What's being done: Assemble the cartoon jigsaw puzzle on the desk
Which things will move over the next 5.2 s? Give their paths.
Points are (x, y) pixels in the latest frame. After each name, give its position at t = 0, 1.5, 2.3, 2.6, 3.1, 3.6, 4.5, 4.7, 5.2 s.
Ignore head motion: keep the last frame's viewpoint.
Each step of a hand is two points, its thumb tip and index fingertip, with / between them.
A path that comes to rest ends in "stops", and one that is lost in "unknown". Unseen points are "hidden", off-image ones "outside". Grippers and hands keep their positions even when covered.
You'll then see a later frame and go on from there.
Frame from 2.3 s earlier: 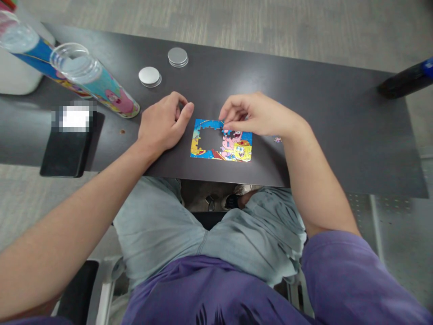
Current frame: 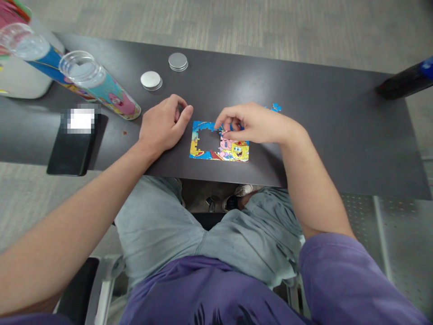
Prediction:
pink and blue puzzle piece: hidden hidden hidden hidden hidden hidden (269, 125) (266, 117) (232, 130)
left hand: (193, 104)/(186, 112) (193, 105)/(187, 110) (192, 106)/(186, 111) (192, 107)/(185, 111) (191, 106)/(187, 112) (212, 54)/(215, 83) (236, 47)/(230, 58) (237, 49)/(231, 61) (231, 50)/(233, 63)
right hand: (223, 140)/(218, 134) (219, 138)/(221, 130) (219, 131)/(222, 122) (222, 114)/(234, 106) (311, 106)/(310, 114) (271, 123)/(273, 123) (263, 131)/(271, 126) (260, 117)/(269, 118) (229, 131)/(235, 130)

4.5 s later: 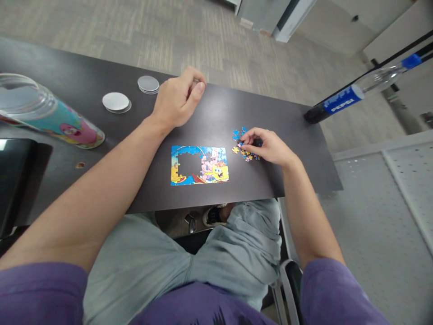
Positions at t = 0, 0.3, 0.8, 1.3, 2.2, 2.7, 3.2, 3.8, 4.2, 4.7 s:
pink and blue puzzle piece: (240, 144) (238, 140) (211, 153) (208, 155) stops
left hand: (210, 83)/(202, 87) (210, 84)/(204, 89) (204, 83)/(206, 92) (200, 88)/(214, 101) (202, 82)/(207, 96) (202, 81)/(206, 97) (204, 84)/(205, 100) stops
right hand: (237, 151)/(242, 145) (234, 141)/(241, 140) (209, 155)/(214, 153) (207, 159)/(207, 156) (207, 165)/(208, 158) (205, 163)/(210, 155) (229, 133)/(234, 130) (236, 156)/(236, 151) (231, 154)/(236, 147) (231, 145)/(235, 140)

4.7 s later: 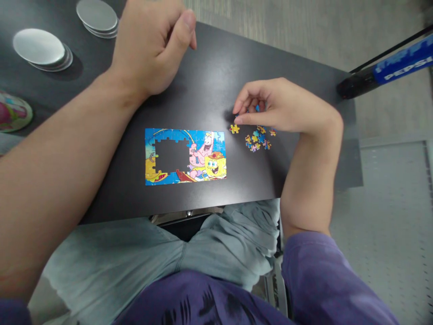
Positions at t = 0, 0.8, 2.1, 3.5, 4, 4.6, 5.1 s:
yellow puzzle piece: (235, 129) (232, 130) (158, 160) (150, 169) (151, 171) (157, 170) (158, 170)
left hand: (192, 11)/(196, 53) (192, 18)/(195, 55) (178, 26)/(195, 46) (194, 108)/(152, 83) unknown
right hand: (232, 128)/(238, 119) (234, 136)/(236, 129) (166, 160)/(158, 161) (152, 169)/(149, 176) (151, 170)/(148, 174) (154, 164)/(153, 168) (198, 71)/(210, 85)

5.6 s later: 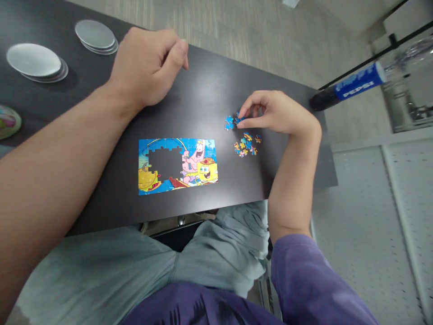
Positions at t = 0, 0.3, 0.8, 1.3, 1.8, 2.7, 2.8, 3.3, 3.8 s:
blue puzzle piece with red and yellow stripes: (257, 139) (257, 139) (257, 139) (257, 139) (254, 137) (225, 131) (200, 143) (175, 164) (174, 168)
left hand: (185, 42)/(188, 72) (185, 39)/(187, 71) (188, 42)/(189, 72) (185, 40)/(188, 70) (184, 40)/(188, 71) (181, 40)/(193, 72) (184, 41)/(191, 70) (183, 48)/(188, 68) (173, 56)/(184, 60)
right hand: (234, 128)/(238, 123) (237, 144)/(241, 136) (239, 138)/(245, 135) (246, 133)/(252, 127) (245, 143)/(252, 137) (231, 132)/(230, 128) (206, 144)/(205, 140) (177, 168)/(174, 162) (181, 175)/(162, 159)

